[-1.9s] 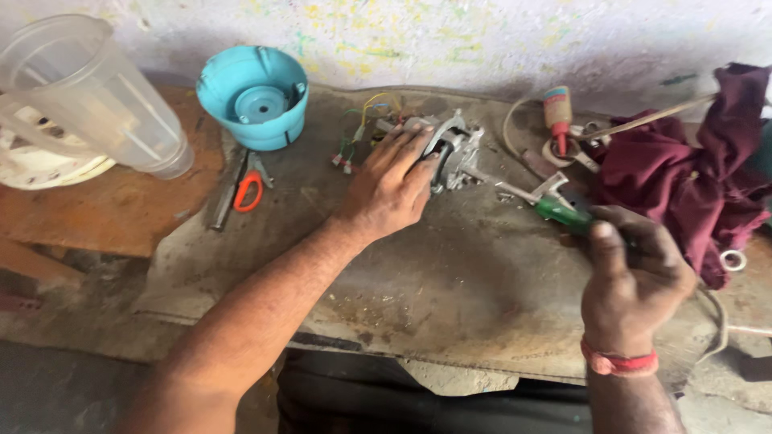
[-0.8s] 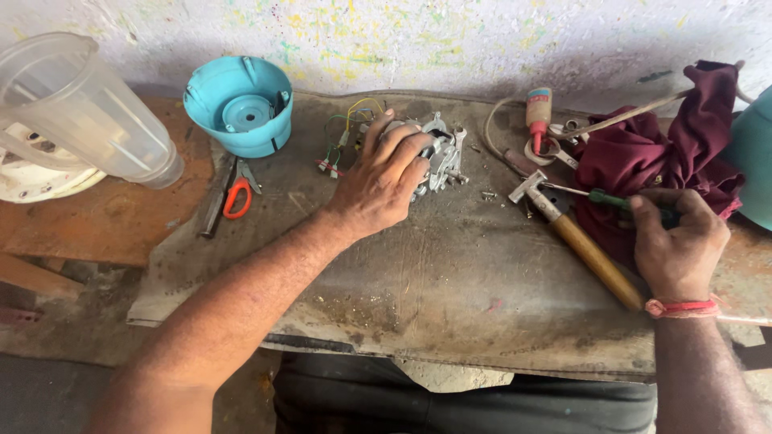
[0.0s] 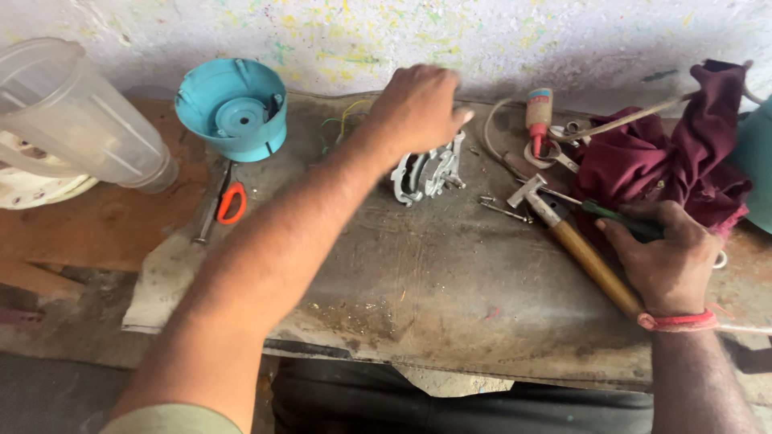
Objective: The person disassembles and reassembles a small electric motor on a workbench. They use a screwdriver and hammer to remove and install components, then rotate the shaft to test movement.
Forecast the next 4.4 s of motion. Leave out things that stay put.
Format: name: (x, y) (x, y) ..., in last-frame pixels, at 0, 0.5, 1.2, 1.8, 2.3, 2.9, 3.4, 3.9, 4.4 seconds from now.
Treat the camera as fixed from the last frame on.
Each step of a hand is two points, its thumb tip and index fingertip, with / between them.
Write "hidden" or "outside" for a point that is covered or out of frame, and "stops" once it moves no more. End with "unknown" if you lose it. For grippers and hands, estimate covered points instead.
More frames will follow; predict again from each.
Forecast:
small metal electric motor: (422, 163) (393, 168) (376, 176) (369, 182) (373, 180) stops
green-handled screwdriver: (597, 210) (576, 197) (454, 222) (454, 222) (464, 207) (460, 206) (459, 211) (451, 203) (456, 207)
left hand: (474, 117)/(453, 103) (403, 139)/(415, 132) (381, 164)/(396, 146) (378, 172)/(396, 151) (379, 192)/(404, 144) (377, 188)/(398, 144) (380, 182)/(394, 145) (380, 177)/(395, 144) (386, 174)/(393, 150)
right hand: (606, 224)/(633, 224) (591, 217)/(600, 197) (465, 246)/(463, 228) (464, 246)/(460, 228) (475, 226)/(479, 201) (472, 224)/(474, 201) (470, 228)/(461, 203) (456, 228)/(451, 204) (455, 220)/(465, 199)

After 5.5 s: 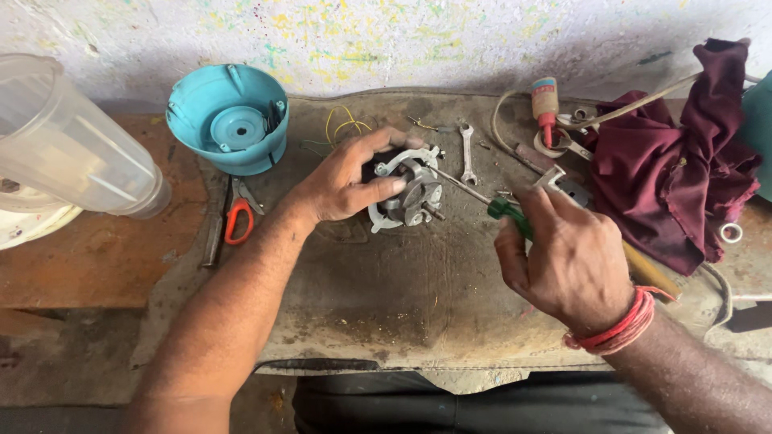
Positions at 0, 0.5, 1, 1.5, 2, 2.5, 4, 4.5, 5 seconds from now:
green-handled screwdriver: (495, 206) (493, 203) (491, 208) (496, 196) (502, 191) (512, 188) (505, 186) stops
left hand: (403, 187)/(416, 149) (397, 188)/(416, 149) (400, 180)/(418, 140) (409, 171)/(419, 135) (428, 143)/(423, 136) (461, 171)/(445, 133) (417, 137)/(433, 133) stops
right hand: (505, 220)/(514, 204) (510, 218)/(523, 197) (512, 228)/(530, 204) (523, 212)/(543, 189) (534, 213)/(536, 201) (529, 218)/(550, 184) (534, 219)/(554, 188) (536, 210)/(546, 184) (530, 218)/(528, 206)

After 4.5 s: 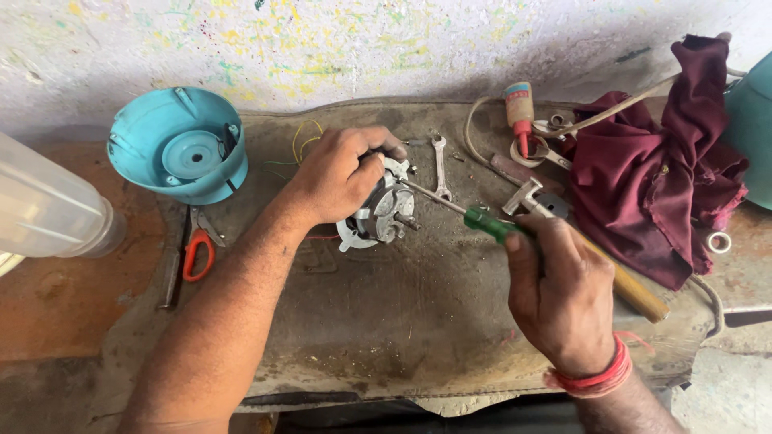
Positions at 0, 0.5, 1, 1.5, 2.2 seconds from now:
right hand: (506, 239)/(515, 210) (496, 252)/(492, 240) (502, 240)/(524, 203) (509, 235)/(510, 214) (505, 244)/(516, 212)

